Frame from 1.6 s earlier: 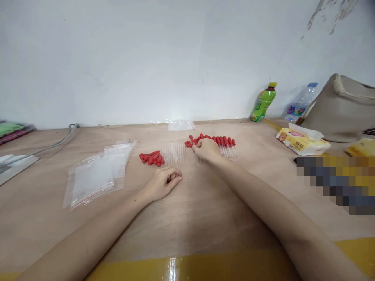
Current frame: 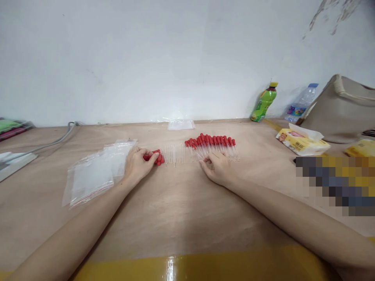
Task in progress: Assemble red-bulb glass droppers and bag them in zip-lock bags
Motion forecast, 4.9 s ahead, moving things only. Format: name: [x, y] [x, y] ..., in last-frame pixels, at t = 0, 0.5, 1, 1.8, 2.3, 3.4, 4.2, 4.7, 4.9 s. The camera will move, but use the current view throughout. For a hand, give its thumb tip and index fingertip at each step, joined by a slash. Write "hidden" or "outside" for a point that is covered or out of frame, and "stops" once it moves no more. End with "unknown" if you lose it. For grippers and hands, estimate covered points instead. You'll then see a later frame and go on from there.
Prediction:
red rubber bulb: [147, 157] [181, 179] [179, 171] [180, 179] [179, 176] [189, 164] [195, 143] hidden hidden
clear glass dropper tube: [200, 158] [202, 159] [195, 172] [194, 178] [194, 175] [202, 169] [199, 153] hidden hidden
left hand: [156, 153]/[152, 158] [181, 180]/[182, 177] [182, 173]/[182, 171] [185, 181]/[186, 180] [185, 179]/[185, 176] [182, 179]/[181, 168] [182, 179]/[183, 174] [177, 172]/[176, 171] [162, 158]/[157, 158]
right hand: [202, 161]/[205, 164] [209, 162]/[203, 160] [199, 176]/[197, 177] [198, 177]/[197, 179] [200, 175]/[199, 178] [202, 169]/[206, 176] [195, 145]/[200, 151] [186, 151]/[186, 152] [186, 151]/[186, 153]

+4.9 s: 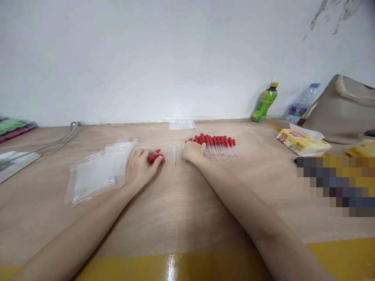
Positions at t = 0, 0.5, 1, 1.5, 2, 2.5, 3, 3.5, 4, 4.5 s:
red rubber bulb: hidden [151, 159] [178, 174] [180, 171] [180, 174] [180, 176] [180, 176] [199, 142] [194, 142] hidden
clear glass dropper tube: [183, 155] [205, 156] [200, 169] [194, 173] [194, 174] [194, 174] [193, 176] [204, 155] [198, 152] hidden
left hand: [162, 158]/[157, 158] [160, 156]/[156, 158] [181, 178]/[181, 171] [183, 171]/[184, 171] [186, 177]/[185, 178] [186, 178]/[185, 177] [186, 179]/[185, 177] [184, 178]/[183, 173] [184, 179]/[184, 175] [162, 162]/[157, 162]
right hand: [186, 151]/[186, 153] [208, 160]/[205, 158] [204, 171]/[203, 171] [198, 176]/[197, 177] [198, 174]/[195, 176] [199, 175]/[197, 177] [195, 176]/[193, 179] [202, 152]/[204, 159] [192, 145]/[196, 149] [186, 153]/[188, 153]

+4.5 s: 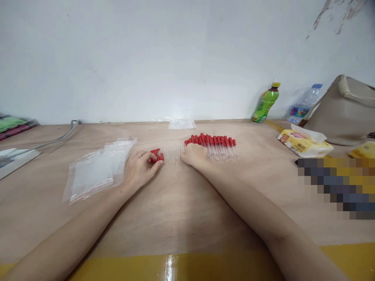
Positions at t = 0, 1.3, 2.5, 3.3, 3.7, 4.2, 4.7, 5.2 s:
red rubber bulb: [152, 160] [179, 174] [177, 173] [175, 172] [213, 132] [216, 140] hidden hidden
clear glass dropper tube: [182, 155] [195, 160] [192, 172] [187, 173] [218, 145] [220, 151] hidden hidden
left hand: [161, 161]/[156, 161] [181, 175]/[184, 174] [183, 176]/[184, 175] [181, 175]/[182, 171] [174, 173]/[178, 170] [174, 173]/[178, 172] [148, 149]/[147, 149] [156, 151]/[154, 151]
right hand: [185, 153]/[187, 152] [202, 163]/[195, 161] [197, 173]/[193, 175] [189, 173]/[192, 179] [214, 143]/[216, 149] [216, 143]/[218, 147] [187, 154]/[188, 155] [185, 149]/[187, 149]

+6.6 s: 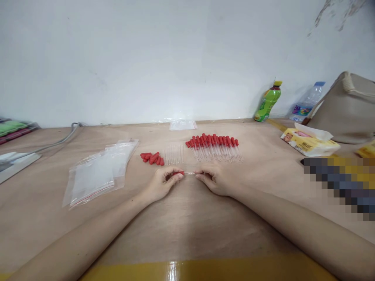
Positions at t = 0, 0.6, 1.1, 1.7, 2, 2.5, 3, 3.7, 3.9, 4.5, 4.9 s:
red rubber bulb: [179, 173] [177, 175] [177, 178] [183, 170] [224, 132] [224, 141] hidden hidden hidden hidden hidden
clear glass dropper tube: [193, 173] [193, 173] [191, 177] [198, 172] [231, 145] [229, 152] hidden hidden hidden hidden hidden
red rubber bulb: hidden hidden hidden hidden hidden hidden hidden [148, 159] [174, 165] [180, 171] [179, 176]
clear glass dropper tube: hidden hidden hidden hidden hidden hidden hidden [188, 148] [199, 152] [195, 171] [193, 176]
left hand: [182, 175]/[184, 176] [183, 179]/[183, 174] [183, 181]/[184, 177] [182, 178]/[182, 168] [182, 179]/[183, 174] [182, 180]/[184, 175] [173, 168]/[174, 167] [156, 156]/[152, 159] [170, 165]/[169, 167] [179, 172]/[184, 171] [183, 177]/[185, 178]
right hand: [198, 175]/[195, 177] [199, 175]/[195, 173] [195, 177]/[193, 180] [200, 171]/[202, 176] [226, 141]/[229, 148] [224, 144]/[229, 150] [190, 150]/[191, 153] [189, 149]/[192, 150] [203, 156]/[200, 153] [202, 176]/[197, 173] [199, 177]/[194, 178]

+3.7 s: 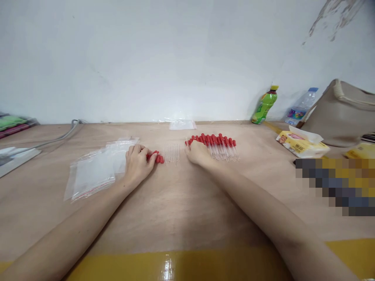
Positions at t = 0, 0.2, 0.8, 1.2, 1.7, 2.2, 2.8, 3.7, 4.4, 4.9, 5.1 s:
red rubber bulb: [149, 156] [174, 163] [179, 169] [178, 173] [178, 176] [177, 178] [213, 135] hidden hidden hidden hidden
clear glass dropper tube: [187, 147] [198, 151] [194, 169] [192, 174] [192, 175] [190, 178] [220, 147] hidden hidden hidden hidden
red rubber bulb: hidden hidden [151, 145] [151, 145] [151, 145] [151, 145] [151, 145] [151, 145] [151, 143] [171, 155] [177, 170]
clear glass dropper tube: hidden hidden hidden hidden hidden hidden hidden hidden [189, 161] [200, 158] [195, 166]
left hand: [156, 154]/[152, 157] [170, 163]/[169, 165] [178, 170]/[183, 168] [182, 175]/[184, 176] [183, 178]/[185, 177] [183, 180]/[185, 178] [179, 175]/[182, 165] [179, 175]/[182, 172] [150, 146]/[152, 144] [170, 156]/[170, 154] [178, 172]/[181, 170]
right hand: [189, 148]/[191, 149] [202, 155]/[199, 152] [201, 173]/[196, 171] [198, 175]/[193, 176] [197, 174]/[195, 178] [192, 176]/[194, 183] [218, 145]/[218, 150] [195, 149]/[197, 155] [189, 159]/[189, 158] [205, 164]/[199, 160] [202, 168]/[197, 166]

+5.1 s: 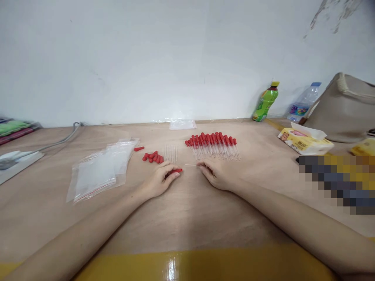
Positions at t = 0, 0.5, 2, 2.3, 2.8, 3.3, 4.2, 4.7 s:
red rubber bulb: [177, 170] [177, 170] [177, 173] [178, 175] [194, 143] [198, 140] hidden hidden
clear glass dropper tube: [195, 165] [192, 169] [192, 173] [191, 174] [201, 154] [202, 151] hidden hidden
red rubber bulb: [139, 149] [139, 149] [139, 149] [139, 149] [139, 149] [139, 149] [139, 148] [169, 159]
clear glass dropper tube: hidden hidden hidden hidden hidden hidden [180, 154] [199, 159]
left hand: [178, 172]/[181, 170] [179, 172]/[182, 172] [184, 176]/[184, 175] [184, 176]/[186, 175] [175, 168]/[175, 162] [176, 169]/[177, 167] [140, 148]/[139, 147] [169, 159]/[171, 156]
right hand: [202, 167]/[197, 166] [199, 171]/[196, 171] [194, 171]/[196, 178] [192, 171]/[194, 180] [199, 154]/[201, 160] [201, 143]/[205, 150] [181, 152]/[183, 153] [204, 163]/[196, 159]

